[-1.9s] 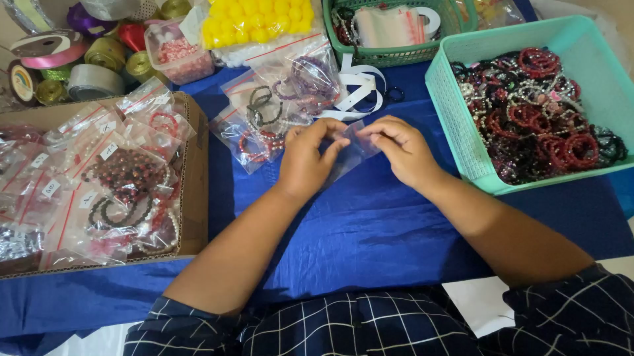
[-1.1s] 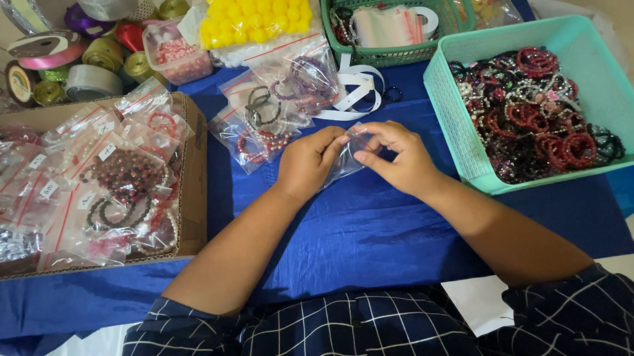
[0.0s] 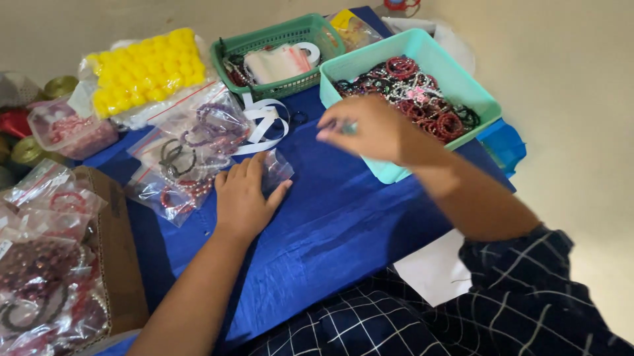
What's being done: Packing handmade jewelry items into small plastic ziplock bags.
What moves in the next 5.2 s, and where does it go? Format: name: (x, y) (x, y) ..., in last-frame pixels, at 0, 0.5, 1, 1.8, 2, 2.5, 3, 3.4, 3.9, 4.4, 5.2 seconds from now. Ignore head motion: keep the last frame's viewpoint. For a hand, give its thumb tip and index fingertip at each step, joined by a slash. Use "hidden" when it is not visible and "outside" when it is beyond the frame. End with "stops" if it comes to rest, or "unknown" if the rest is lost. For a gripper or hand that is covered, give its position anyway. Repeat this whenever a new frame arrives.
small clear ziplock bag: (271, 172) (275, 171) (276, 163) (277, 162) (278, 161) (269, 159) (245, 182) stops
red beaded bracelet with tag: hidden hidden hidden (374, 72) (374, 68) (351, 88) (275, 154) (279, 158) (277, 148) (281, 158) (272, 169)
left hand: (289, 185)/(262, 152) (288, 185)/(263, 154) (287, 184)/(264, 156) (288, 184)/(265, 155) (287, 184)/(265, 155) (286, 181)/(253, 139) (262, 167)/(252, 148) (262, 172)/(257, 163) (248, 162)/(246, 159) (244, 168)/(249, 171) (260, 164)/(270, 162)
right hand: (322, 141)/(323, 129) (392, 77)/(388, 75) (370, 89)/(366, 83) (381, 46)/(374, 56) (382, 40)/(368, 58) (352, 61)/(345, 76) (284, 133)/(279, 135) (294, 141)/(292, 139) (314, 126)/(308, 130) (304, 132)/(302, 131) (276, 184)/(264, 157)

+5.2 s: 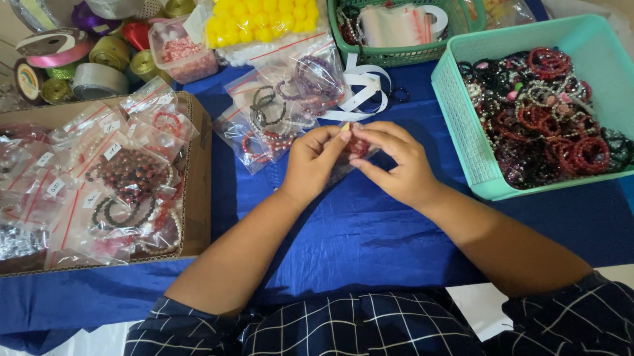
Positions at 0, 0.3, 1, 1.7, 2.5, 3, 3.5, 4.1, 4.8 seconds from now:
small clear ziplock bag: (343, 166) (343, 166) (350, 149) (348, 145) (349, 146) (341, 158) (357, 155) (362, 148) (368, 159)
red beaded bracelet with tag: (357, 144) (366, 142) (385, 126) (376, 130) (359, 148) (356, 132) (362, 138) (365, 137) (367, 151)
left hand: (344, 135)/(354, 136) (344, 142)/(362, 136) (362, 168)/(346, 116) (365, 158)/(350, 113) (364, 161)/(353, 116) (358, 149)/(333, 105) (363, 156)/(365, 126) (343, 133)/(359, 128) (346, 135)/(365, 127)
right hand: (357, 161)/(355, 131) (371, 141)/(368, 123) (404, 109)/(396, 104) (389, 121)/(386, 115) (372, 137)/(371, 133) (374, 136)/(376, 118) (383, 132)/(388, 114) (394, 122)/(398, 95) (390, 126)/(389, 131)

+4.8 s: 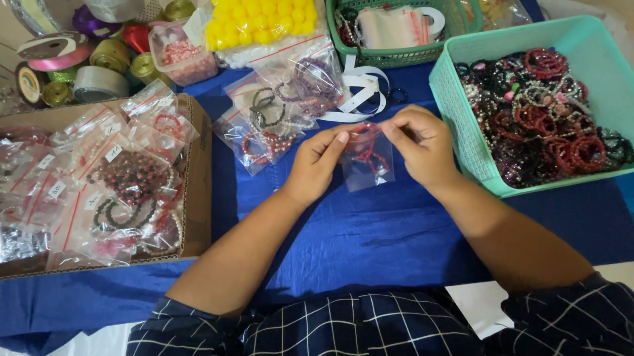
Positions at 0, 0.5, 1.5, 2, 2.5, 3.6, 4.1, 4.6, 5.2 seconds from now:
small clear ziplock bag: (367, 158) (362, 158) (371, 153) (360, 141) (354, 129) (365, 177) (362, 179) (356, 169) (363, 163)
red beaded bracelet with tag: (367, 150) (361, 151) (372, 160) (360, 147) (357, 133) (365, 176) (363, 178) (357, 173) (363, 167)
left hand: (345, 135)/(364, 127) (340, 133)/(358, 126) (366, 163)/(363, 158) (351, 146)/(340, 136) (343, 135)/(340, 130) (355, 147)/(357, 143) (357, 149)/(357, 146) (349, 143)/(348, 142) (337, 138)/(340, 136)
right hand: (388, 125)/(388, 131) (377, 134)/(377, 126) (382, 127)/(383, 127) (372, 142)/(381, 102) (373, 140)/(381, 100) (372, 143)/(374, 121) (369, 146)/(379, 122) (377, 135)/(391, 106) (377, 131)/(395, 98)

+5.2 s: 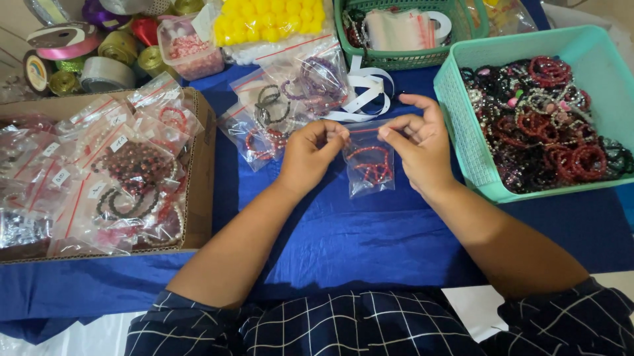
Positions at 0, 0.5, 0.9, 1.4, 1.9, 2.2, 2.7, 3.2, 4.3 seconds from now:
small clear ziplock bag: (369, 161) (356, 142) (315, 98) (230, 109) (226, 115) (229, 126) stops
red beaded bracelet with tag: (369, 165) (357, 146) (315, 99) (231, 111) (226, 123) (232, 135) stops
small clear ziplock bag: hidden hidden hidden hidden hidden hidden hidden (395, 36) (365, 48)
left hand: (343, 136)/(346, 134) (329, 117)/(331, 117) (344, 136)/(351, 130) (355, 158)/(362, 118) (358, 157)/(362, 118) (353, 160)/(357, 144) (349, 159)/(353, 141) (351, 160)/(354, 141) (345, 138)/(331, 104)
right hand: (384, 130)/(402, 99) (376, 143)/(391, 123) (348, 95)/(352, 79) (243, 93)/(242, 83) (250, 98)/(247, 87) (324, 64)/(328, 48) (416, 23)/(415, 11) (417, 43)/(417, 31) (371, 62)/(375, 54)

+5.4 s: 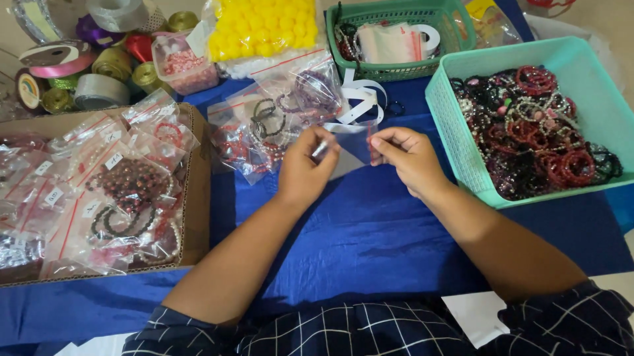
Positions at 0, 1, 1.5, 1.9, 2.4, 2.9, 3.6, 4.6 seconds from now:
small clear ziplock bag: (349, 151) (353, 159) (357, 162) (352, 157) (356, 168) (357, 164) (361, 162) (366, 163)
red beaded bracelet: hidden hidden hidden hidden hidden hidden (501, 138) (547, 96)
left hand: (338, 148)/(332, 143) (364, 184)/(354, 123) (364, 182)/(363, 136) (358, 173)/(353, 134) (362, 178)/(358, 141) stops
right hand: (377, 142)/(372, 141) (375, 145)/(367, 145) (367, 156)/(376, 147) (361, 168)/(361, 154) (355, 162)/(352, 155) (440, 139)/(446, 120) (507, 148)/(519, 135) (579, 66)/(548, 67)

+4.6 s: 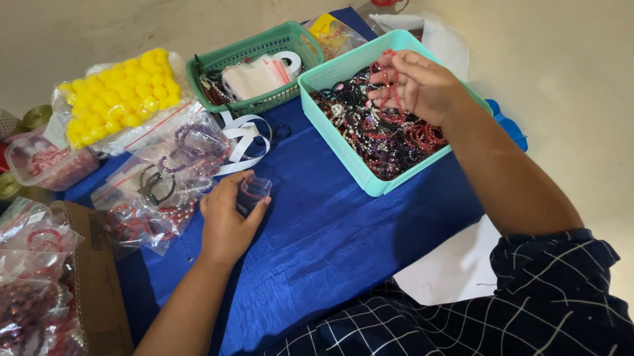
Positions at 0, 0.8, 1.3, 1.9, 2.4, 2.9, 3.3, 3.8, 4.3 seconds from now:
small clear ziplock bag: (253, 194) (232, 203) (221, 218) (221, 218) (221, 218) (225, 200) (231, 194) (223, 197) (220, 201)
red beaded bracelet: (390, 83) (245, 152) (253, 170) (234, 180) (250, 188) (265, 158) (268, 153) (262, 172) (257, 180)
left hand: (267, 202)/(249, 176) (258, 191)/(246, 176) (221, 176)/(233, 191) (233, 182)/(233, 170) (244, 187)/(251, 178) (269, 202)/(233, 169) (274, 202)/(229, 161) (268, 201)/(221, 160) (268, 202)/(223, 158)
right hand: (400, 55)/(382, 61) (248, 137)/(235, 126) (279, 139)/(272, 141) (251, 196)/(237, 191) (247, 187)/(239, 161) (270, 148)/(266, 141) (273, 143)/(270, 135) (266, 158)/(260, 153) (260, 169)/(261, 163)

